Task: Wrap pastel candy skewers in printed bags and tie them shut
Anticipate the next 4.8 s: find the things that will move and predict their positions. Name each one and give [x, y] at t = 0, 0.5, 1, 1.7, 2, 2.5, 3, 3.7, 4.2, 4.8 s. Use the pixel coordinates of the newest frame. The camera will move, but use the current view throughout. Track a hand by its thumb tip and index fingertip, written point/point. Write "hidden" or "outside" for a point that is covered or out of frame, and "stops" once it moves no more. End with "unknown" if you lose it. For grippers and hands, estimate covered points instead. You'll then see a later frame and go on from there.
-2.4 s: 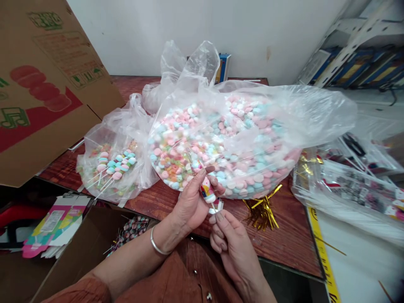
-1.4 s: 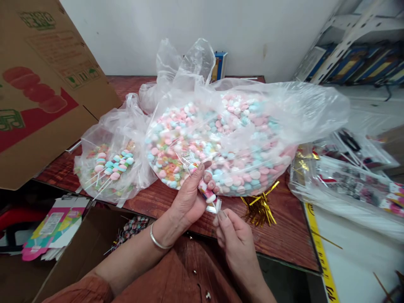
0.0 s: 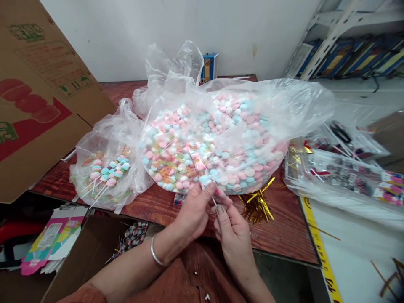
pastel candy skewer: [202, 173] [224, 177] [218, 184] [202, 178] [202, 181] [212, 188] [229, 216] [245, 196] [242, 184] [240, 183]
printed clear candy bag: [201, 169] [223, 173] [217, 181] [202, 176] [202, 179] [214, 187] [232, 217] [248, 196] [244, 182] [242, 181]
gold twist tie: hidden hidden hidden hidden [244, 204] [256, 204] [254, 205] [232, 204] [231, 200] [230, 199]
left hand: [215, 179]/[215, 185] [233, 204]/[234, 209] [230, 205]/[232, 203] [208, 195]/[205, 191] [204, 195]/[202, 195] [200, 197]/[201, 199] [210, 209]/[213, 216] [220, 201]/[229, 195] [237, 197]/[234, 199] [231, 195]/[235, 202]
right hand: [219, 209]/[214, 218] [230, 200]/[225, 208] [232, 205]/[226, 216] [245, 216]/[242, 210] [246, 206]/[242, 209] [262, 203]/[260, 211] [260, 205]/[257, 208] [237, 206]/[234, 210] [238, 202]/[236, 206] [234, 201]/[236, 205]

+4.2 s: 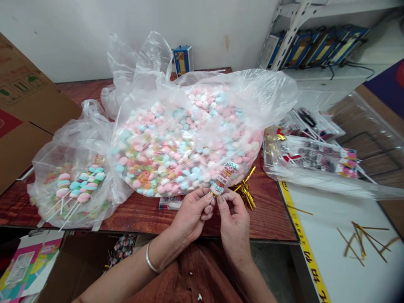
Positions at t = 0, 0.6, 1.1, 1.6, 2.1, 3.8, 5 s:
pastel candy skewer: [223, 178] [221, 178] [220, 177] [218, 178] [230, 195] hidden hidden
printed clear candy bag: [225, 176] [223, 175] [222, 175] [220, 175] [232, 193] hidden hidden
left hand: [218, 193]/[217, 195] [214, 191]/[218, 197] [214, 193]/[219, 197] [213, 193]/[214, 207] [220, 210]/[231, 191] [123, 246]/[121, 257] [171, 194]/[170, 197]
right hand: [221, 197]/[219, 201] [217, 197]/[219, 201] [218, 198]/[215, 199] [215, 195]/[215, 205] [223, 207]/[219, 206] [196, 204]/[193, 208] [189, 208]/[193, 225]

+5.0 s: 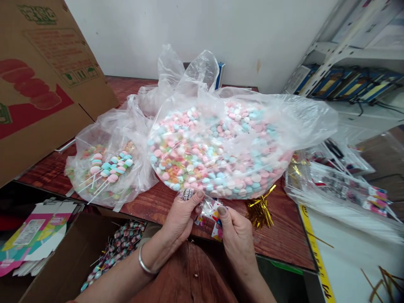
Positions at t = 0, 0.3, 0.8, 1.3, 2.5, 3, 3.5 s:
printed clear candy bag: [202, 203] [200, 201] [199, 203] [188, 196] [152, 197] [142, 195] [49, 218]
printed clear candy bag: [209, 226] [211, 226] [207, 226] [203, 213] hidden [221, 227] [221, 227]
left hand: [205, 191]/[198, 194] [195, 185]/[189, 194] [204, 194]/[197, 199] [173, 185]/[171, 191] [143, 189]/[146, 190] [124, 190]/[130, 192] [30, 210]/[39, 213]
right hand: [218, 209]/[217, 227] [235, 221]/[227, 208] [224, 214]/[214, 205] [209, 220]/[208, 215] [156, 194]/[152, 198] [147, 184]/[145, 184] unknown

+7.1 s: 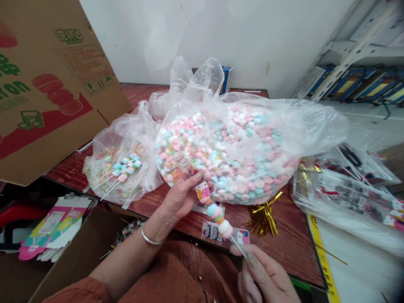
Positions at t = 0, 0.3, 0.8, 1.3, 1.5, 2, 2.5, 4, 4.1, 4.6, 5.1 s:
pastel candy skewer: [218, 219] [218, 206] [223, 191] [228, 192] [231, 192] [228, 192] [236, 190] [230, 190] [231, 191] [237, 185] [238, 185]
printed clear candy bag: [194, 178] [200, 170] [208, 163] [221, 163] [224, 161] [222, 163] [228, 165] [224, 169] [229, 173] [234, 173] [236, 172]
left hand: [204, 175]/[203, 174] [211, 165]/[209, 165] [215, 159]/[222, 165] [229, 165]/[232, 174] [233, 169]/[236, 181] [228, 164]/[229, 170] [236, 168]/[241, 171] [232, 153]/[233, 157] [235, 154]/[237, 159] [239, 163]/[243, 169] [244, 163]/[246, 169]
right hand: [246, 254]/[233, 256] [230, 237]/[223, 244] [232, 217]/[229, 216] [231, 211]/[227, 215] [235, 210]/[232, 211] [235, 209]/[230, 215] [245, 208]/[238, 207] [239, 217]/[232, 216] [241, 214]/[230, 222] [246, 207]/[236, 218] [247, 208]/[236, 221]

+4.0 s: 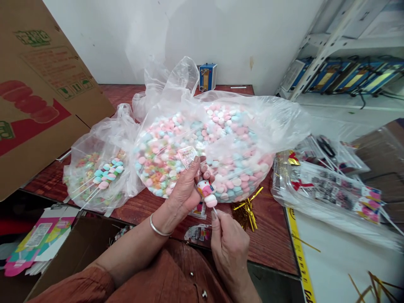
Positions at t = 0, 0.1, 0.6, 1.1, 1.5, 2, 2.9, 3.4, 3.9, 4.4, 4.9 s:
pastel candy skewer: [206, 191] [207, 192] [209, 186] [211, 186] [210, 187] [209, 187] [205, 173] [211, 181] [214, 193] [189, 188] [192, 190]
printed clear candy bag: [196, 172] [200, 175] [205, 175] [207, 174] [206, 175] [206, 180] [204, 169] [210, 177] [214, 191] [190, 185] [193, 187]
left hand: [202, 155]/[205, 159] [204, 156]/[208, 160] [209, 164]/[216, 170] [213, 165]/[218, 169] [215, 164]/[215, 169] [213, 168]/[213, 169] [221, 190]/[225, 198] [220, 202]/[222, 204] [216, 217]/[219, 218] [194, 207]/[190, 205] [193, 210]/[191, 205]
right hand: [213, 218]/[209, 217] [214, 215]/[206, 222] [217, 207]/[210, 218] [219, 208]/[210, 222] [216, 212]/[214, 206] [218, 208]/[211, 218] [216, 200]/[210, 206] [219, 208]/[215, 210] [212, 226]/[206, 236] [237, 224]/[236, 227] [240, 221]/[237, 225]

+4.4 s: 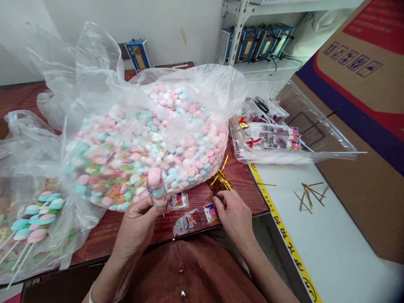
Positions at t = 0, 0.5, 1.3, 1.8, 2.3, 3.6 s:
pastel candy skewer: [157, 187] [161, 188] [207, 189] [210, 183] [202, 168] [204, 177]
printed clear candy bag: [156, 183] [161, 183] [210, 188] [215, 181] [203, 164] [205, 173]
gold twist tie: hidden [215, 191] [198, 198] [196, 191] [196, 186] [200, 194]
left hand: [167, 204]/[164, 204] [168, 207]/[166, 203] [190, 198]/[197, 197] [193, 191]/[197, 190] [198, 184]/[198, 184] [206, 194]/[208, 176]
right hand: [217, 197]/[217, 200] [219, 193]/[217, 198] [201, 197]/[202, 206] [199, 195]/[197, 197] [199, 186]/[198, 185] [204, 195]/[203, 203]

